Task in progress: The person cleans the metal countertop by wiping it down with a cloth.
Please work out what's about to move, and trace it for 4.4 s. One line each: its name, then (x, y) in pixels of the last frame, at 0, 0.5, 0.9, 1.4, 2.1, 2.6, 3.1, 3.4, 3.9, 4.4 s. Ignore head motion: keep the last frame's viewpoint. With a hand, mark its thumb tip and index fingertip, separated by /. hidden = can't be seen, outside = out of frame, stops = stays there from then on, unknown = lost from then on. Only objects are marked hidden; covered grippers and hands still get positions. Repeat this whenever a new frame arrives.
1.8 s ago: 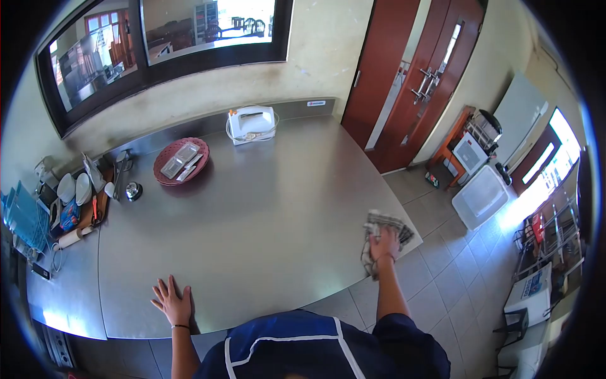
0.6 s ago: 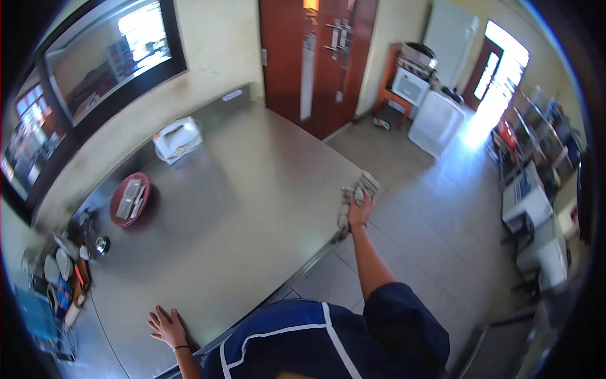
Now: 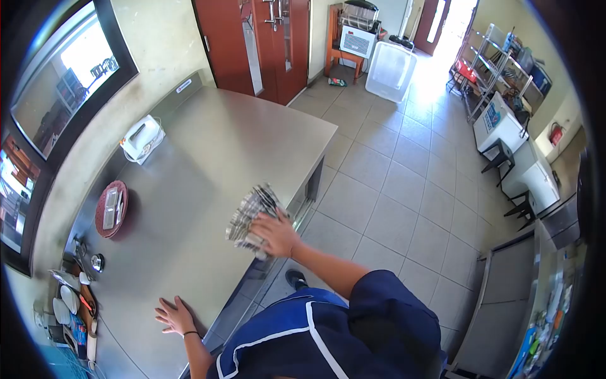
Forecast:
checkered cloth: (258, 222) (247, 233) (290, 171) (301, 126) (280, 117) (308, 126) (293, 124) (255, 190) (269, 148) (264, 131)
right hand: (260, 243)/(253, 226) (241, 256)/(239, 241) (286, 182)/(285, 171) (292, 127)/(296, 114) (270, 111)/(279, 103) (298, 121)/(305, 113) (281, 124)/(286, 113) (259, 208)/(246, 194) (260, 158)/(259, 147) (255, 137)/(255, 126)

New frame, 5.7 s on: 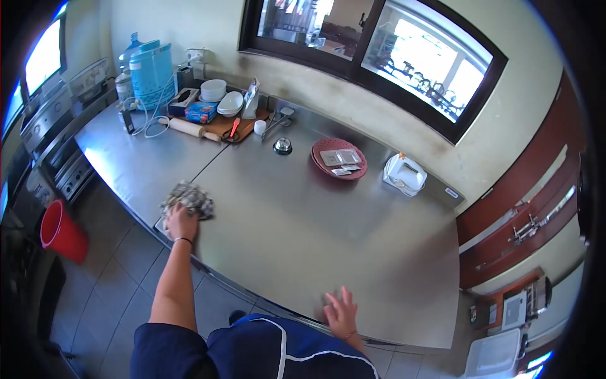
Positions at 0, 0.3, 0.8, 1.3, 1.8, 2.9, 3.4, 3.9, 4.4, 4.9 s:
checkered cloth: (187, 205) (229, 198) (249, 164) (300, 243) (229, 199) (363, 221) (404, 225) (445, 300) (303, 267) (408, 317)
left hand: (195, 216)/(187, 208) (236, 213)/(231, 202) (249, 172)/(250, 165) (287, 253)/(293, 246) (249, 213)/(239, 206) (248, 246)/(240, 230) stops
right hand: (323, 308)/(328, 295) (297, 298)/(309, 283) (306, 296)/(311, 280) (303, 296)/(312, 282) (298, 296)/(314, 280) (351, 219)/(357, 208) (394, 216)/(403, 212) (446, 289)/(452, 295) (287, 277)/(292, 260) (407, 307)/(420, 309)

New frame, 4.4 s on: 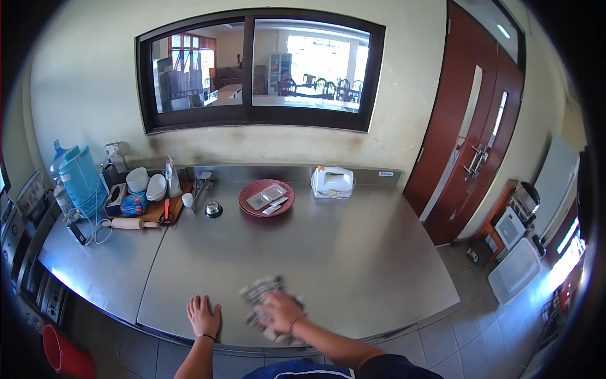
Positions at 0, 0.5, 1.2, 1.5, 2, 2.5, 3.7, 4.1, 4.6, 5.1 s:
checkered cloth: (273, 307) (399, 300) (303, 285) (399, 275) (404, 266) (343, 250) (272, 272) (421, 305) (385, 262) (302, 261)
right hand: (263, 321)/(260, 305) (391, 294)/(406, 288) (290, 290)/(296, 276) (392, 269)/(404, 267) (394, 262)/(405, 261) (332, 251)/(338, 241) (264, 278)/(268, 266) (418, 301)/(428, 297) (371, 261)/(380, 252) (297, 268)/(294, 256)

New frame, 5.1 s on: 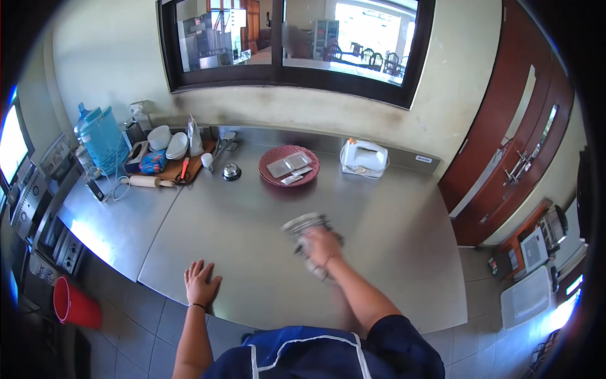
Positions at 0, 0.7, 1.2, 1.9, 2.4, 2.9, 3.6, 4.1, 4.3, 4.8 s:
checkered cloth: (313, 242) (255, 285) (164, 257) (258, 285) (347, 262) (330, 211) (418, 304) (290, 291) (375, 312) (277, 281)
left hand: (220, 279)/(211, 265) (282, 286)/(269, 263) (167, 244)/(161, 246) (258, 287)/(263, 260) (208, 268)/(204, 248) stops
right hand: (307, 248)/(306, 235) (280, 284)/(276, 266) (321, 309)/(326, 290) (260, 291)/(275, 270) (333, 257)/(347, 248) (311, 210)/(322, 202) (408, 295)/(423, 293) (272, 298)/(280, 285) (356, 300)/(369, 296) (259, 292)/(261, 278)

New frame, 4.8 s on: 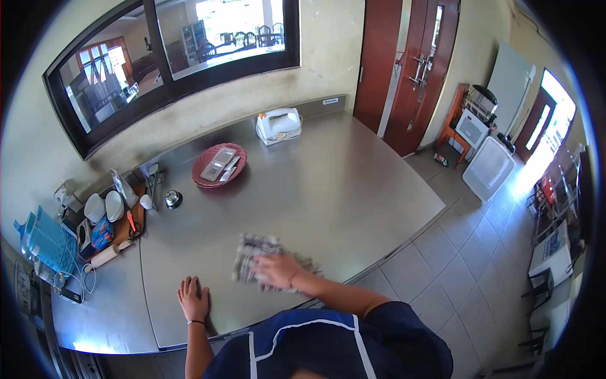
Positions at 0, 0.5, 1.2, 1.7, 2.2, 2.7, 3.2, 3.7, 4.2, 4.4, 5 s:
checkered cloth: (269, 262) (408, 185) (276, 191) (408, 183) (331, 243) (405, 196) (282, 243) (299, 185) (404, 176) (396, 181) (341, 212)
left hand: (206, 290)/(194, 278) (215, 283)/(194, 279) (214, 282)/(195, 279) (213, 283)/(195, 278) (211, 283)/(194, 279) stops
right hand: (262, 282)/(255, 269) (395, 179)/(403, 174) (271, 204)/(266, 194) (396, 180)/(402, 173) (329, 262)/(320, 250) (392, 197)/(397, 187) (282, 266)/(271, 253) (290, 194)/(289, 182) (393, 173)/(401, 168) (383, 181)/(389, 173) (334, 228)/(329, 215)

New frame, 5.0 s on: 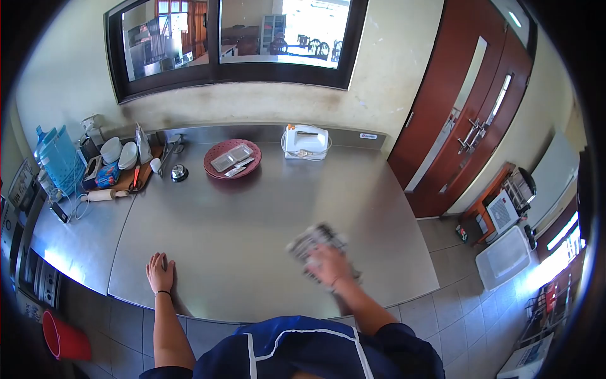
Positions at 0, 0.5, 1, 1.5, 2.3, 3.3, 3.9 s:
checkered cloth: (323, 254) (384, 229) (269, 238) (390, 247) (172, 261) (212, 277) (236, 230)
left hand: (171, 263)/(162, 255) (171, 261)/(162, 254) (170, 262)/(162, 255) (171, 263)/(162, 255) (176, 267)/(171, 252) (200, 254)/(213, 251) (165, 248)/(166, 244)
right hand: (309, 267)/(311, 252) (368, 223)/(380, 219) (257, 251)/(257, 235) (376, 241)/(388, 236) (194, 286)/(199, 265) (222, 281)/(239, 262) (222, 235)/(225, 220)

